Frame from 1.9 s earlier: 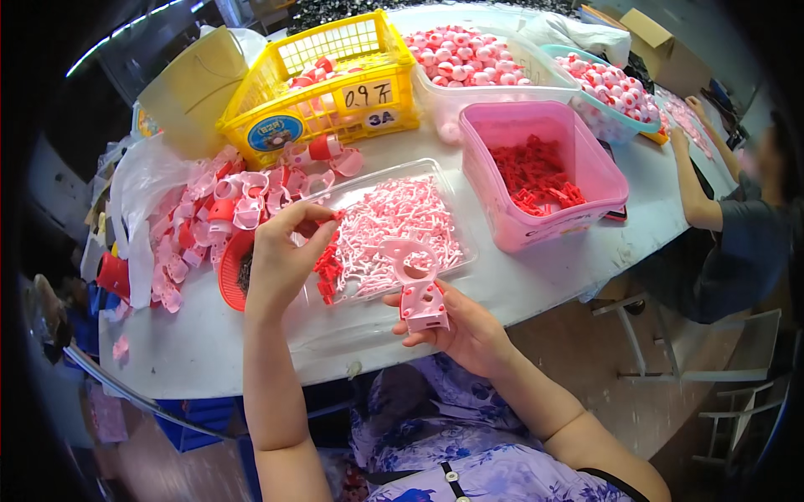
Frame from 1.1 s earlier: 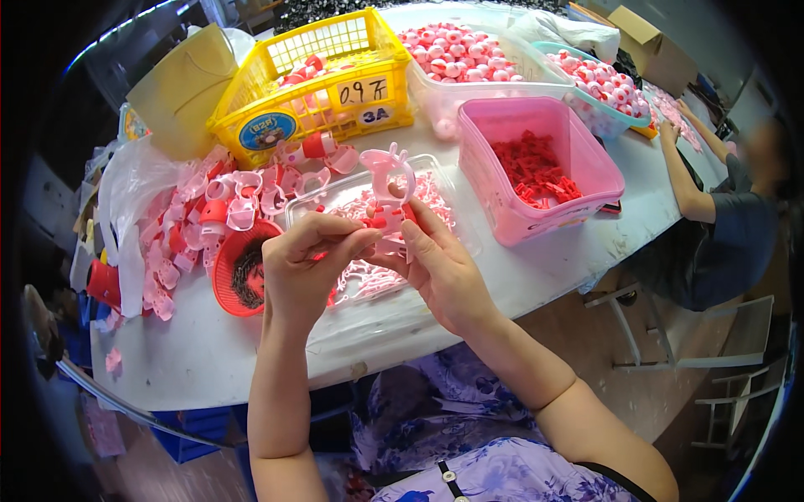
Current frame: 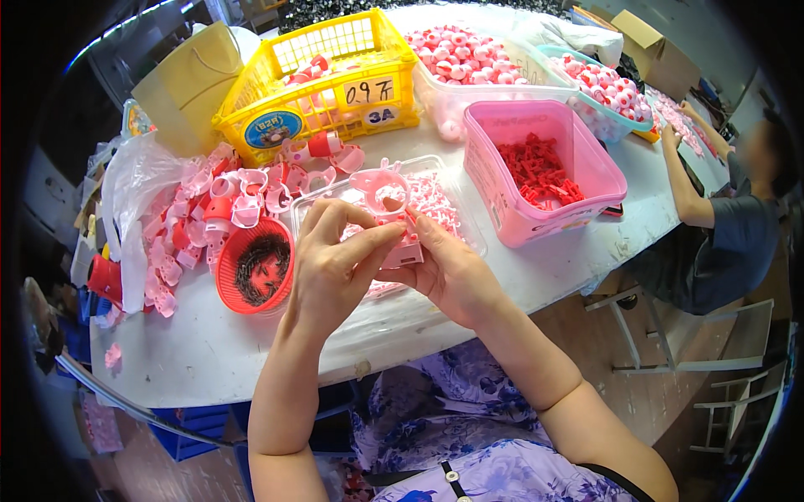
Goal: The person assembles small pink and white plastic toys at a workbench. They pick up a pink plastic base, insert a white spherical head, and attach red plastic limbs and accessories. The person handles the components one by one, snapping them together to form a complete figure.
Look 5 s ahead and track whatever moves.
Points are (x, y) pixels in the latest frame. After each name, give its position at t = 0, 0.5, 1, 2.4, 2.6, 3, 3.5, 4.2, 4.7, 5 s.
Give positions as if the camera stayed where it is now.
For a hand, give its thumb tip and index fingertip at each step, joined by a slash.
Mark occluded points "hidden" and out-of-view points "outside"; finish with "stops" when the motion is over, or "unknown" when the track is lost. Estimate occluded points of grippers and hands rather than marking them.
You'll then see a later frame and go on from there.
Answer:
pink pig-shaped toy shell: (394, 221) (442, 235) (442, 277) (444, 323) (448, 356) (508, 339) (516, 309) (507, 325) (505, 331) (504, 335)
small red plastic connector: (402, 232) (444, 242) (446, 287) (456, 334) (463, 366) hidden hidden hidden hidden hidden
left hand: (386, 243)/(397, 223) (358, 227)/(358, 214) (371, 255)/(371, 247) (344, 121)/(351, 115) (429, 72)/(429, 64) (490, 72)/(486, 53) (497, 76)/(474, 74) (459, 128)/(467, 110) (462, 119)/(463, 108) (471, 49)/(473, 33)
right hand: (426, 214)/(385, 207) (474, 230)/(425, 229) (475, 274)/(426, 272) (477, 327)/(423, 314) (479, 354)/(430, 352) (550, 352)/(493, 343) (552, 328)/(505, 317) (537, 332)/(493, 329) (533, 339)/(490, 333) (534, 341)/(490, 340)

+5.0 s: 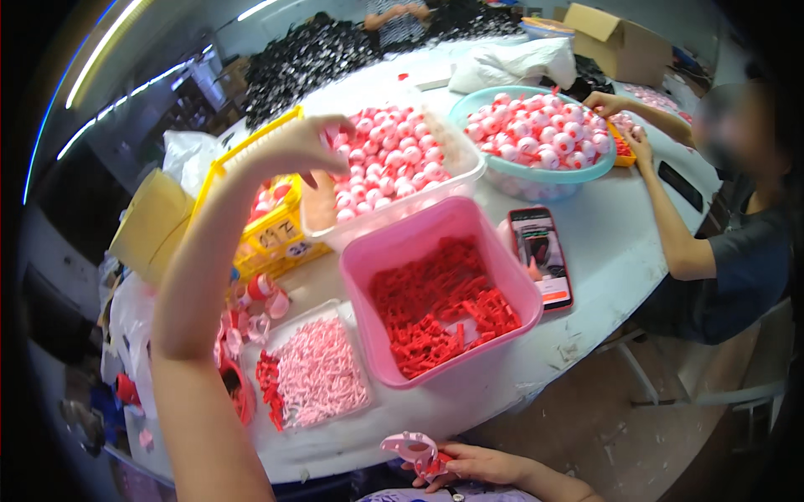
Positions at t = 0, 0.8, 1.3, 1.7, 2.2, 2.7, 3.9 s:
pink pig-shaped toy shell: (421, 454) (413, 467) (403, 447) (406, 444) (410, 456) (425, 461) outside
handful of round toy heads: (332, 141) (295, 355) stops
left hand: (346, 169)/(354, 139) (362, 150)/(363, 145) (410, 198)/(413, 199) (396, 182)/(402, 184) (398, 188)/(404, 187) (417, 212)/(423, 205) (296, 345)/(298, 325)
right hand: (443, 465)/(414, 454) (434, 478)/(404, 458) (431, 465)/(397, 447) (424, 460)/(390, 443) (436, 466)/(401, 451) (452, 470)/(417, 457) outside

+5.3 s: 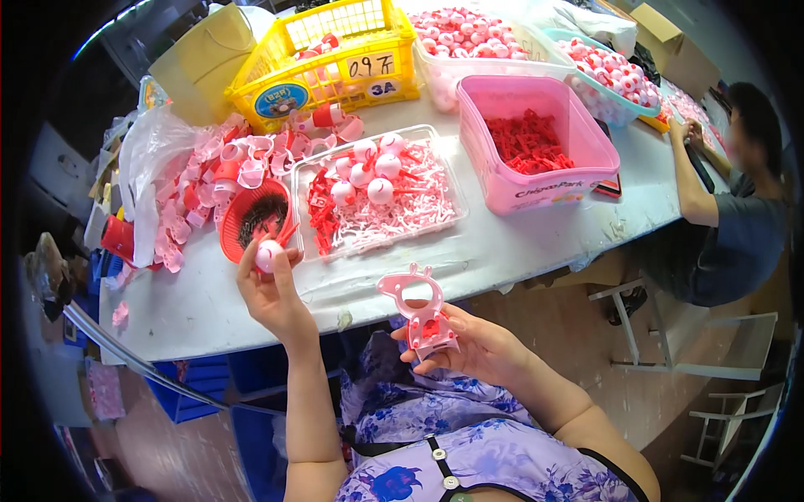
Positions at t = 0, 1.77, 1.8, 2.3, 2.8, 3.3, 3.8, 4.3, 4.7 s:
pink pig-shaped toy shell: (423, 318) (452, 284) (454, 282) (439, 281) (457, 285) (456, 298) (451, 308) (429, 317) (434, 320)
small red plastic connector: (430, 330) (453, 299) (457, 297) (440, 296) (457, 300) (457, 312) (453, 323) (435, 331) (436, 334)
white ball head with red stem: (268, 256) (320, 319) (315, 329) (291, 325) (297, 357) (304, 348) (320, 324) (366, 330) (404, 324)
left hand: (279, 256)/(257, 238) (335, 330)/(308, 306) (329, 338)/(302, 319) (304, 331)/(281, 318) (303, 357)/(287, 350) (317, 355)/(293, 331) (339, 334)/(309, 305) (389, 354)/(355, 292) (412, 347)/(390, 304)
right hand: (450, 314)/(408, 307) (479, 290)/(443, 270) (484, 287)/(447, 268) (470, 282)/(425, 270) (488, 285)/(443, 272) (488, 300)/(443, 282) (483, 313)/(438, 295) (460, 321)/(420, 307) (465, 324)/(419, 303)

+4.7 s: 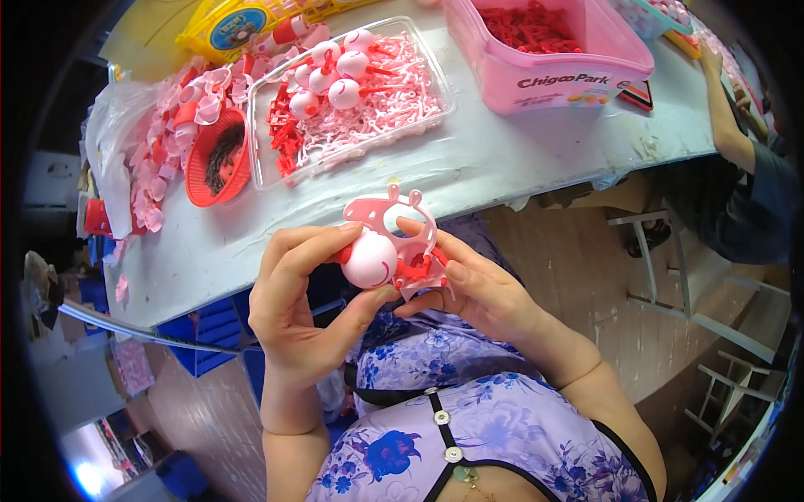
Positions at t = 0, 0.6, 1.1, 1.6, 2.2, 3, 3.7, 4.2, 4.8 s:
pink pig-shaped toy shell: (416, 248) (421, 254) (414, 249) (421, 225) (438, 205) (423, 209) (417, 209) (415, 224) (419, 215)
small red plastic connector: (420, 267) (423, 270) (418, 263) (425, 241) (441, 224) (427, 223) (421, 225) (414, 225) hidden
white ball head with red stem: (369, 259) (392, 246) (403, 224) (412, 197) (430, 176) (415, 182) (410, 183) (403, 172) (404, 167)
small pale pink toy arm: hidden hidden hidden hidden hidden (352, 124) (346, 110) (436, 186) (442, 192)
left hand: (384, 287)/(346, 234) (398, 274)/(387, 218) (392, 253)/(385, 212) (365, 242)/(357, 206) (301, 142)/(302, 126) (337, 129)/(337, 127) (329, 128)/(334, 112) (404, 211)/(420, 187) (396, 205)/(412, 187)
right hand: (454, 255)/(400, 227) (453, 259)/(402, 229) (456, 247)/(410, 242) (461, 217)/(408, 222) (481, 203)/(426, 201) (463, 205)/(418, 204) (458, 207)/(413, 206) (451, 205)/(407, 198) (456, 193)/(411, 191)

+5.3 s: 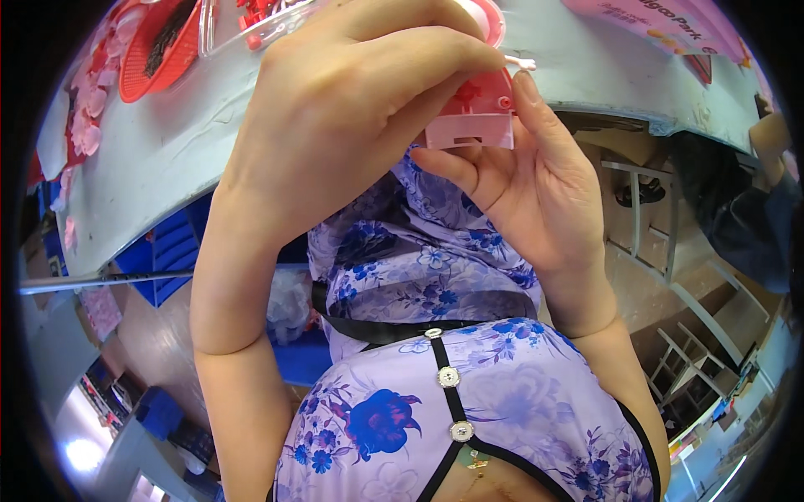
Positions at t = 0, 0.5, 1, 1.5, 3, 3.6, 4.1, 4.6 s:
pink pig-shaped toy shell: (475, 88) (469, 84) (465, 91) (464, 90) (458, 68) stops
white ball head with red stem: (472, 20) (459, 16) (450, 19) (452, 23) (447, 31) stops
small pale pink toy arm: (519, 63) (510, 63) (502, 69) (503, 72) (492, 75) (492, 75) (497, 74) (503, 73)
left hand: (469, 76)/(504, 36) (436, 62)/(479, 35) (440, 64)/(481, 36) (444, 70)/(477, 45) (452, 103)/(460, 81) (454, 121)/(471, 102) (457, 123)/(474, 100) (458, 120)/(479, 92)
right hand: (542, 79)/(462, 53) (530, 79)/(449, 63) (521, 80)/(453, 70) (520, 79)/(455, 74) (509, 93)/(461, 73) (504, 94)/(458, 76) (506, 100)/(459, 73) (514, 97)/(464, 72)

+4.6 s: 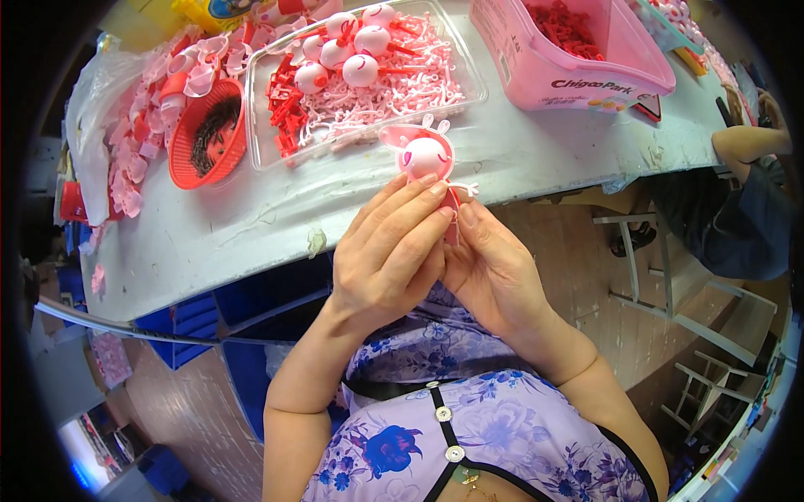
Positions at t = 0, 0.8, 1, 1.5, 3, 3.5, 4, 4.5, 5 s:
pink pig-shaped toy shell: (435, 186) (435, 184) (430, 188) (435, 210) (440, 197) (443, 198) (471, 184) (461, 179) (456, 183)
small red plastic connector: hidden hidden (432, 204) (439, 229) (443, 215) (444, 219) (469, 206) (461, 198) (456, 202)
white ball head with red stem: (425, 158) (422, 158) (424, 159) (426, 179) (436, 160) (441, 166) (472, 151) (462, 146) (457, 149)
small pale pink toy arm: (464, 187) (465, 187) (466, 185) (474, 210) (481, 200) (482, 205) (509, 195) (500, 185) (495, 191)
small pale pink toy arm: hidden hidden hidden hidden (409, 196) (414, 201) (429, 186) (422, 181) (416, 183)
left hand: (437, 225)/(447, 206) (422, 228)/(444, 203) (353, 162)/(356, 129) (359, 123)/(360, 113) (406, 202)/(398, 197) (407, 205)/(397, 202) (323, 137)/(324, 143) (288, 119)/(287, 101) (271, 89)/(261, 86)
right hand: (473, 204)/(438, 189) (473, 201)/(435, 183) (474, 198)/(426, 188) (485, 221)/(425, 214) (495, 214)/(428, 193) (495, 219)/(425, 201) (521, 208)/(453, 183) (509, 202)/(450, 176) (507, 208)/(438, 183)

